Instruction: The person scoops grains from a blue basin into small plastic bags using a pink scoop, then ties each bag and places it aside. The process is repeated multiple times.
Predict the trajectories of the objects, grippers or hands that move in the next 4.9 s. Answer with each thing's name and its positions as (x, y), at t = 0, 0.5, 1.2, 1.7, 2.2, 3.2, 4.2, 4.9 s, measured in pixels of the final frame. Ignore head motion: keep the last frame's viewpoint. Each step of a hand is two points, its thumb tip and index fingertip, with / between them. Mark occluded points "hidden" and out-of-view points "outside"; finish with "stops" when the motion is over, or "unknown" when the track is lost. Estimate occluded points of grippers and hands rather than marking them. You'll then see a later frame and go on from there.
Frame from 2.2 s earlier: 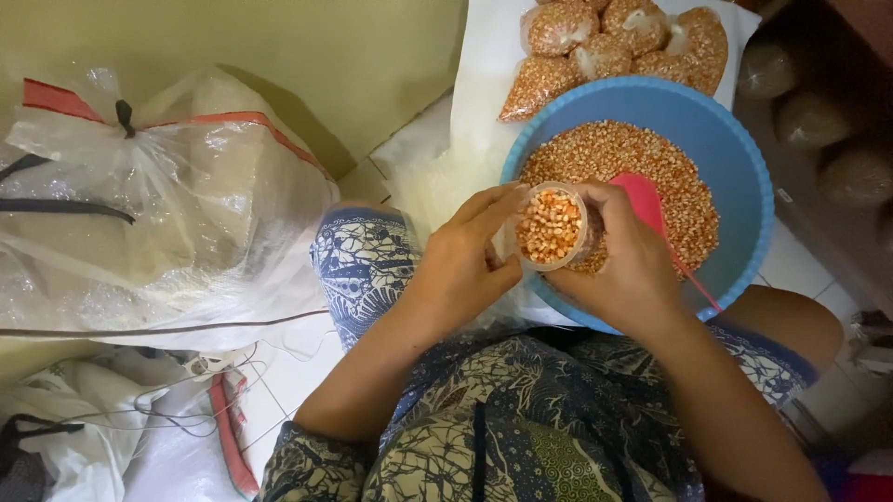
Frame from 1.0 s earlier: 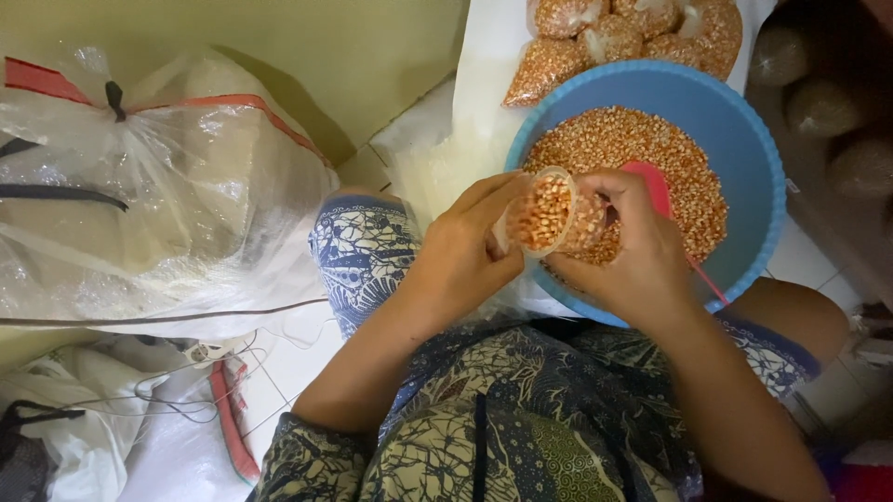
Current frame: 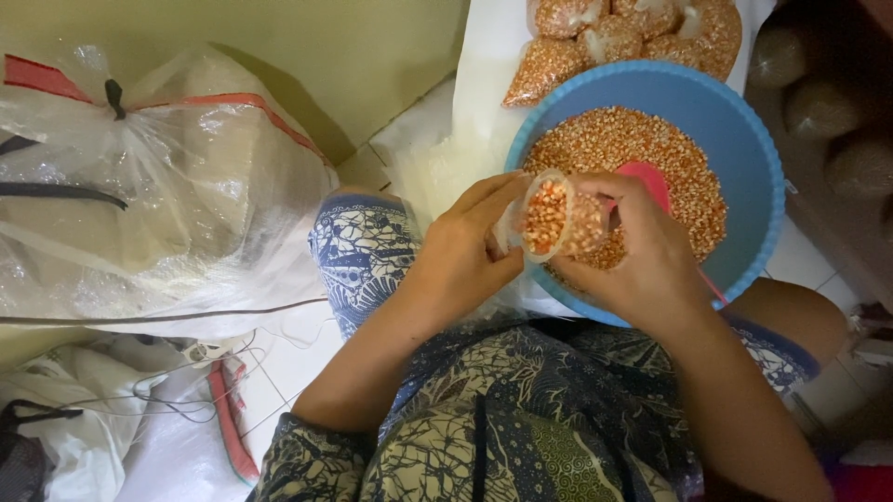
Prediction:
small clear plastic cup: (562, 216) (562, 215) (562, 218) (561, 218) (558, 219) (556, 218) (547, 220) (542, 219)
right hand: (556, 259)/(581, 185) (555, 259)/(581, 178) (547, 256)/(573, 177) (547, 253)/(561, 179) (546, 258)/(557, 186) (544, 260)/(559, 188) (541, 266)/(553, 196) (536, 264)/(555, 184)

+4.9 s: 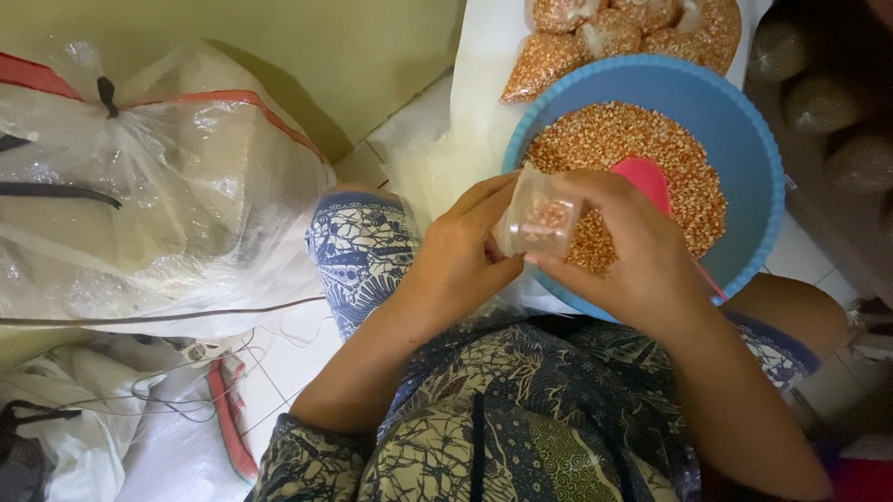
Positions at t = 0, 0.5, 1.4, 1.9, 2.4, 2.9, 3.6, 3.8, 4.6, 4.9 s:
small clear plastic cup: (541, 216) (538, 213) (591, 189) (610, 212) stops
small clear plastic bag of corn: (497, 243) (494, 248) (517, 238) (498, 213) (507, 226) (555, 265) (553, 259) (554, 256) (569, 231) (560, 265)
left hand: (523, 253)/(537, 183) (532, 255)/(535, 199) (509, 242)/(533, 185) (475, 208)/(510, 172) (482, 223)/(519, 186) (543, 329)/(554, 139) (596, 257)/(612, 226) (574, 210)/(587, 220) (538, 140)/(540, 192) (574, 231)/(562, 246)
right hand: (536, 262)/(554, 180) (527, 261)/(569, 153) (581, 226)/(608, 164) (596, 232)/(647, 156) (472, 274)/(470, 181) (557, 245)/(533, 226) (552, 185)/(556, 171) (559, 207)/(558, 136) (619, 188)/(584, 172) (569, 267)/(632, 105)

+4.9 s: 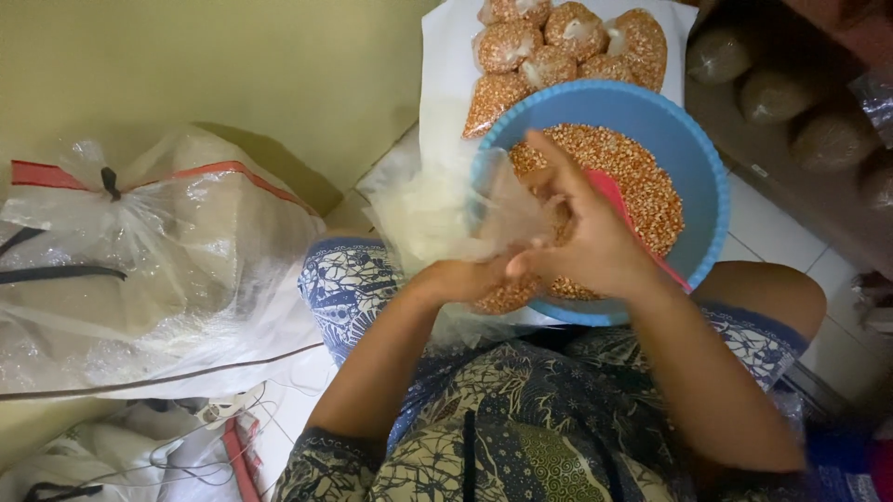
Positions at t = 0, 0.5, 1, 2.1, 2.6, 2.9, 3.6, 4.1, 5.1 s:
small clear plastic bag of corn: (508, 279) (510, 274) (503, 286) (525, 209) (582, 346) (520, 312) (472, 222) (474, 242) (478, 257)
left hand: (520, 248)/(517, 262) (537, 258)/(549, 236) (528, 250)/(524, 254) (517, 263)/(528, 307) (516, 367)/(504, 353) (506, 325)/(488, 336) (473, 252)/(477, 284) (489, 280)/(489, 303) (483, 305)/(474, 318)
right hand: (507, 278)/(534, 138) (539, 149)/(520, 165) (557, 244)/(509, 206) (527, 294)/(528, 307) (541, 268)/(527, 259) (535, 272)/(543, 303) (488, 264)/(488, 266) (499, 299)/(483, 302) (485, 298)/(494, 315)

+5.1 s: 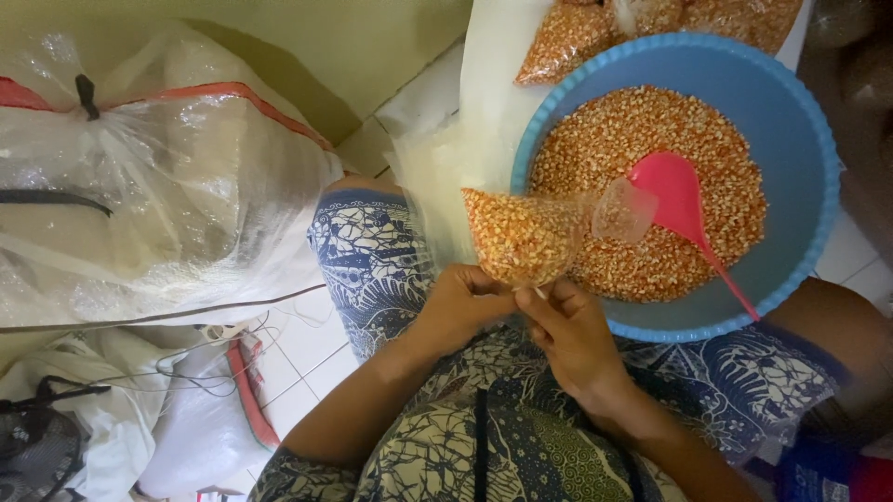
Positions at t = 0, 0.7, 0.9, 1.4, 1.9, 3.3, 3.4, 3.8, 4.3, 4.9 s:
small clear plastic cup: (624, 212) (624, 212) (624, 212) (624, 212) (624, 212) (632, 241) (634, 227) (626, 220) (589, 159) (612, 202)
small clear plastic bag of corn: (519, 237) (533, 236) (538, 241) (568, 256) (711, 41) outside stops
pink plastic scoop: (675, 201) (675, 201) (675, 201) (675, 201) (675, 201) (779, 134) (755, 112) (668, 180) (619, 146) (806, 192)
left hand: (520, 298)/(506, 309) (528, 311)/(523, 308) (542, 308)/(552, 298) (533, 267)/(557, 262) (506, 237)/(494, 175) (615, 272)/(640, 214) (623, 269)/(641, 199) (640, 265)/(602, 187) (605, 187)/(578, 121) (630, 234)/(603, 172)
right hand: (522, 290)/(529, 311) (545, 323)/(529, 314) (536, 337)/(534, 344) (518, 332)/(579, 237) (664, 106)/(740, 31) (811, 191)/(807, 189) (792, 143)/(788, 140) (714, 213)/(724, 221) (614, 167)/(626, 169) (848, 259)/(854, 220)

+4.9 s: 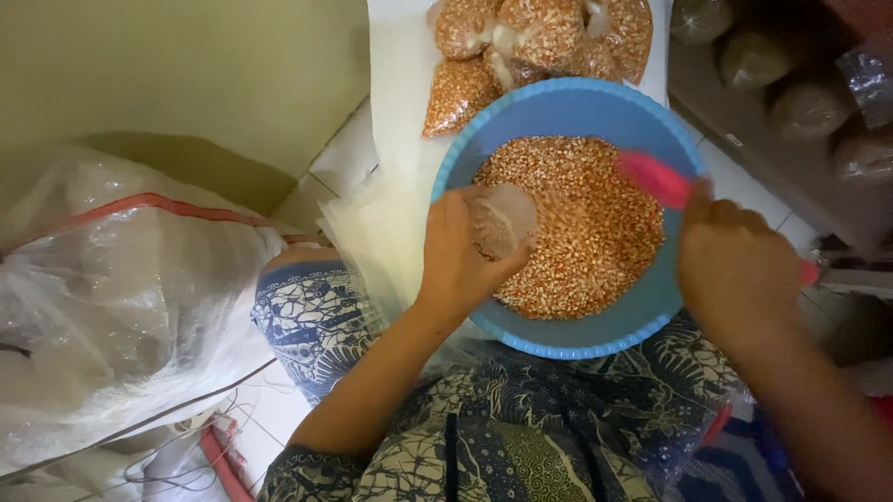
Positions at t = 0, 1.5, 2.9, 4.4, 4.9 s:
small clear plastic cup: (500, 220) (512, 225) (519, 227) (529, 238) (546, 219)
pink plastic scoop: (659, 180) (575, 289) (628, 231) (637, 199) (627, 194)
left hand: (526, 243)/(488, 195) (534, 241)/(499, 171) (535, 256)/(504, 189) (530, 258)/(532, 208) (552, 249)/(542, 176)
right hand: (709, 229)/(706, 194) (593, 269)/(602, 301) (684, 259)/(659, 237) (676, 244)/(670, 201) (662, 250)/(667, 202)

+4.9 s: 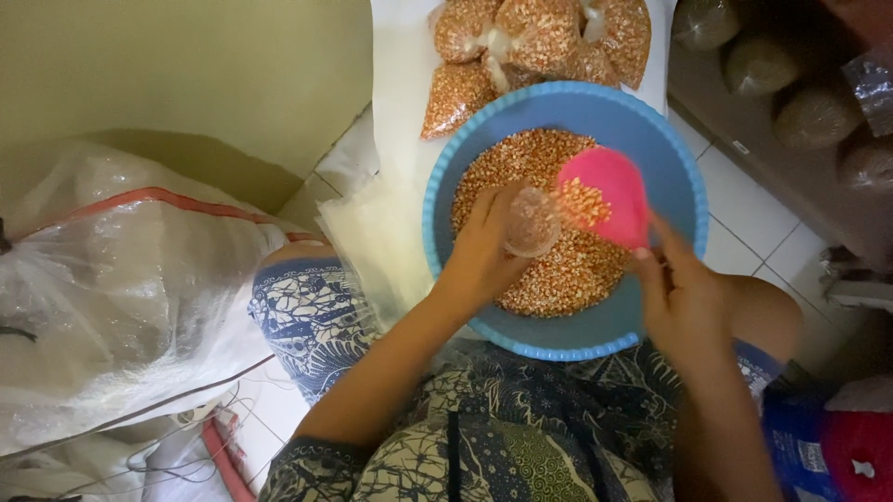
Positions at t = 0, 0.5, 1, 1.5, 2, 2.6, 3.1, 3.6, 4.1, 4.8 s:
pink plastic scoop: (607, 199) (581, 210) (604, 199) (581, 214) (594, 200) (596, 203) (596, 199) (603, 212) (593, 200) (603, 204)
right hand: (643, 256)/(650, 208) (604, 262)/(599, 241) (640, 250)/(643, 209) (599, 261)/(593, 249) (627, 257)/(631, 217) (621, 247)/(620, 209) (629, 257)/(634, 208) (629, 260)/(627, 234) (630, 253)/(637, 204) (637, 252)/(643, 208)

